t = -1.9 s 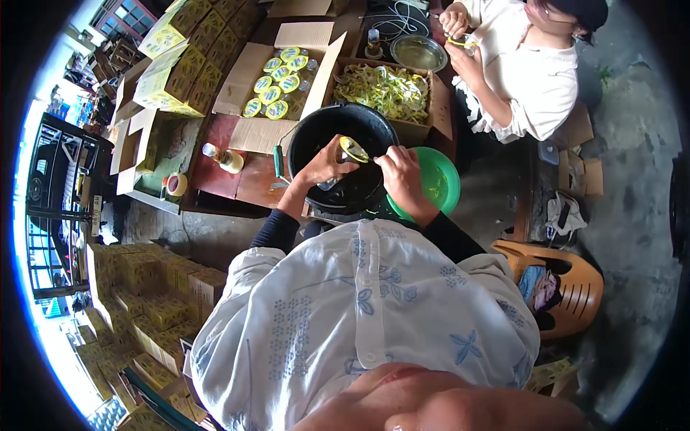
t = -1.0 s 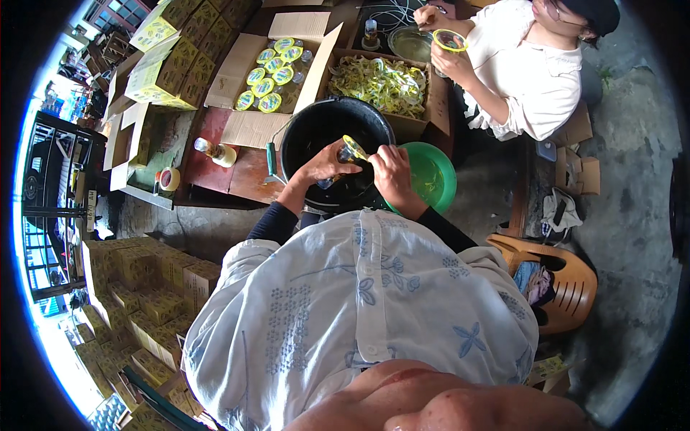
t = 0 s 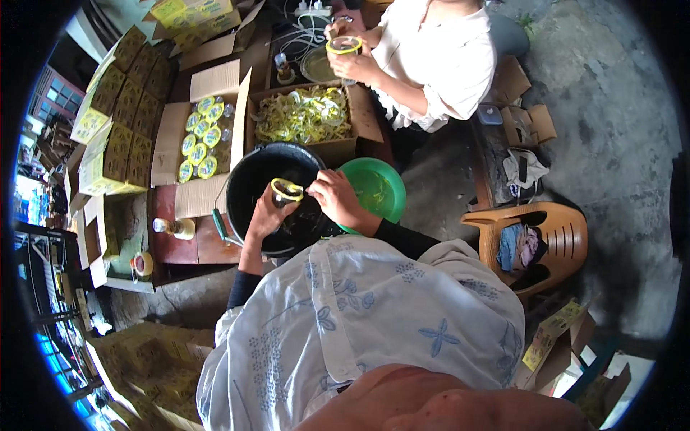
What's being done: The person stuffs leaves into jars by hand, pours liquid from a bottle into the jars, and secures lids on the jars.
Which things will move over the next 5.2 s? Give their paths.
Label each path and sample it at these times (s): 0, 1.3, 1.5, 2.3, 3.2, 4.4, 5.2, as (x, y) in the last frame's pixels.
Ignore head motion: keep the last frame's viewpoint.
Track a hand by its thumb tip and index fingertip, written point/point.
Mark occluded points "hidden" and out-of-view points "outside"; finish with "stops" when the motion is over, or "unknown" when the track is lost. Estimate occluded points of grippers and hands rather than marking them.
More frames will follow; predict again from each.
clear plastic cup with yellow rim: (284, 197) (284, 194) (288, 198) (284, 203) (285, 204) (278, 208) (279, 212)
small metal cutter blade: (303, 190) (307, 191) (304, 189) (301, 188) (302, 199) (299, 194) (325, 177)
left hand: (297, 204)/(285, 186) (298, 200)/(289, 185) (301, 205)/(296, 191) (291, 198)/(291, 185) (301, 208)/(288, 199) (289, 206)/(290, 200) (283, 205)/(283, 199)
right hand: (315, 193)/(312, 193) (317, 195)/(316, 193) (317, 196)/(313, 191) (309, 193)/(308, 191) (308, 196)/(308, 195) (310, 195)/(310, 194) (330, 190)/(333, 190)

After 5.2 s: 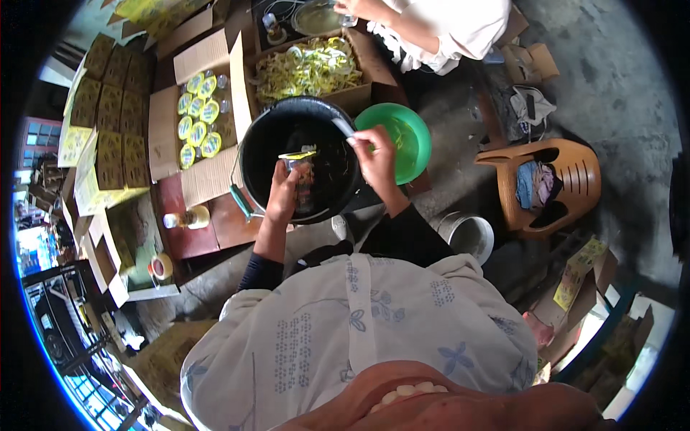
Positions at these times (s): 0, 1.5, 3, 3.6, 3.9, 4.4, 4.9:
clear plastic cup with yellow rim: (300, 176) (296, 167) (208, 148) (301, 158) (308, 167) (322, 170) (319, 165)
small metal cutter blade: (344, 128) (318, 145) (313, 152) (337, 148) (331, 162) hidden hidden
left hand: (303, 167)/(301, 161) (309, 162)/(298, 148) (191, 136)/(182, 138) (303, 172)/(299, 163) (311, 179)/(309, 171) (322, 179)/(319, 175) (319, 174)/(316, 168)
right hand: (352, 141)/(355, 140) (329, 147)/(326, 145) (326, 159)/(328, 156) (350, 159)/(351, 158) (344, 172)/(342, 169) (336, 155)/(337, 153) (340, 154)/(337, 153)

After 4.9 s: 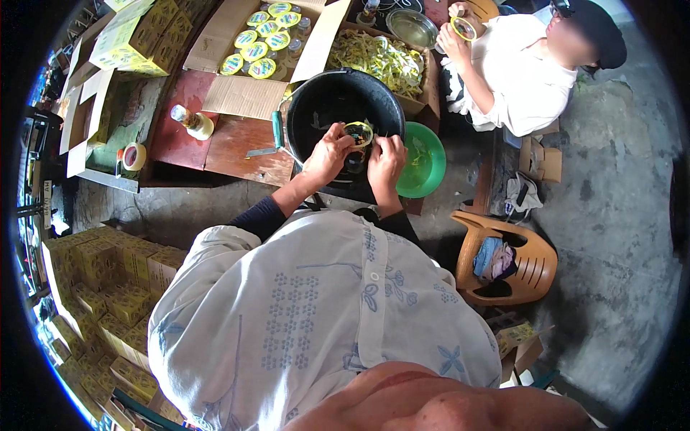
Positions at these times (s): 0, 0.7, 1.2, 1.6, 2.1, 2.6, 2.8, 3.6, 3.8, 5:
small metal cutter blade: hidden hidden (410, 148) (392, 144) (360, 138) (354, 137) (359, 133) (362, 134) (357, 135) (350, 133)
left hand: (351, 148)/(352, 142) (349, 152)/(351, 147) (348, 141)/(347, 137) (345, 138)/(341, 133) (345, 138)/(344, 134) (345, 139)/(345, 137) (347, 137)/(346, 133) (348, 136)/(347, 129) (346, 137)/(346, 130) (339, 139)/(337, 134)
right hand: (376, 143)/(376, 140) (371, 143)/(372, 139) (417, 155)/(418, 153) (407, 166)/(408, 165) (365, 146)/(366, 142) (358, 144)/(359, 139) (360, 142)/(363, 138) (364, 144)/(368, 142) (362, 145)/(364, 141) (356, 144)/(358, 140)

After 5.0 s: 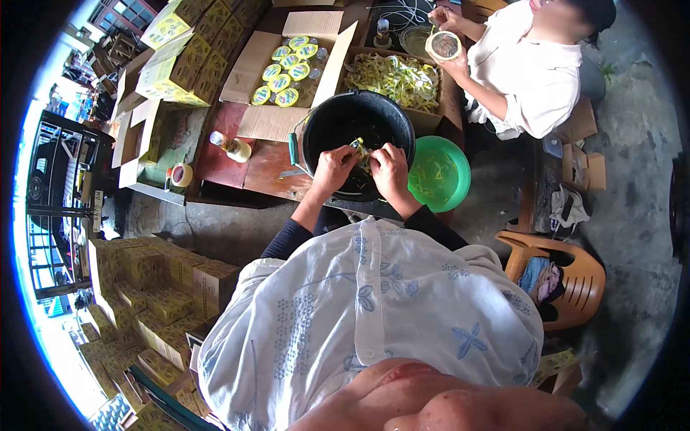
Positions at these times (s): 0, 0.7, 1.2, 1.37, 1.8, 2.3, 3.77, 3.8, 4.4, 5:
small metal cutter blade: (365, 150) (364, 140) (354, 145) (361, 138) (428, 129) (426, 179) (369, 129) (368, 132) (364, 146) (363, 148)
left hand: (356, 155)/(354, 152) (351, 151)/(349, 147) (349, 153)/(348, 150) (354, 157)/(352, 153) (349, 156)/(346, 153) (339, 148)/(336, 145) (354, 149)/(353, 146) (353, 150)/(352, 147) (357, 154)/(356, 149) (356, 155)/(354, 150)
right hand: (372, 160)/(373, 156) (373, 153)/(376, 150) (364, 157)/(364, 155) (368, 148)/(368, 147) (431, 142)/(435, 139) (429, 184)/(432, 177) (379, 141)/(381, 138) (378, 142)/(380, 139) (373, 153)/(373, 149) (371, 155)/(373, 153)

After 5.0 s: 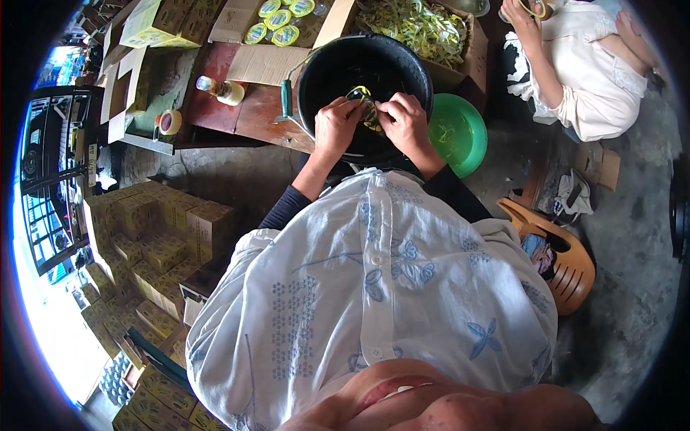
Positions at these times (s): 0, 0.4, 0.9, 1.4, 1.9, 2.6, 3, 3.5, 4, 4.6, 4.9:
small metal cutter blade: (371, 101) (377, 101) (378, 95) (372, 92) (379, 88) (369, 97) (373, 94) (374, 100) (379, 87) (374, 98) (376, 98)
left hand: (362, 108)/(360, 102) (367, 113)/(366, 107) (363, 108)/(363, 100) (362, 104)/(359, 97) (367, 110)/(368, 101) (364, 104)/(357, 101) (363, 107)/(362, 102) (367, 108)/(367, 103) (371, 116)/(372, 110) stops

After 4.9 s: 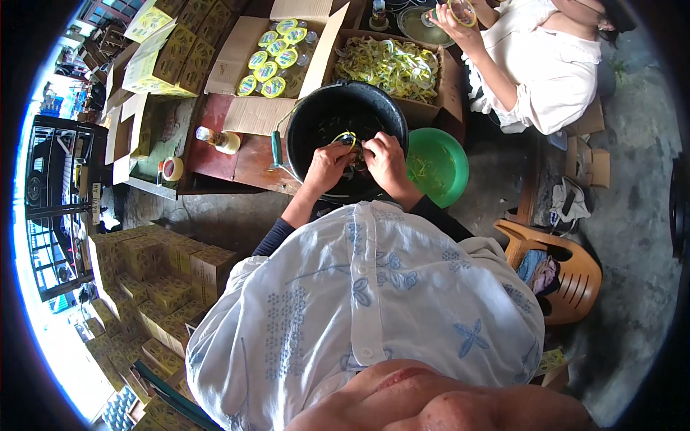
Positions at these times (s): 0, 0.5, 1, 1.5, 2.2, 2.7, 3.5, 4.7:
clear plastic cup with yellow rim: (350, 150) (352, 148) (346, 145) (363, 151) (352, 146) (353, 140) (368, 145) (356, 146)
small metal cutter blade: (358, 141) (359, 139) (431, 122) (405, 125) (363, 131) (364, 124) hidden (365, 140)
left hand: (353, 158)/(354, 151) (352, 154)/(352, 148) (348, 157)/(348, 146) (338, 140)/(347, 137) (345, 151)/(347, 144) (350, 156)/(355, 147) (348, 143)/(346, 137) (357, 142)/(351, 140)
right hand: (365, 149)/(367, 147) (366, 148)/(368, 146) (429, 135)/(433, 133) (434, 170)/(434, 167) (373, 142)/(375, 140) (372, 136)/(376, 135) (429, 170)/(432, 169) (368, 148)/(371, 146)

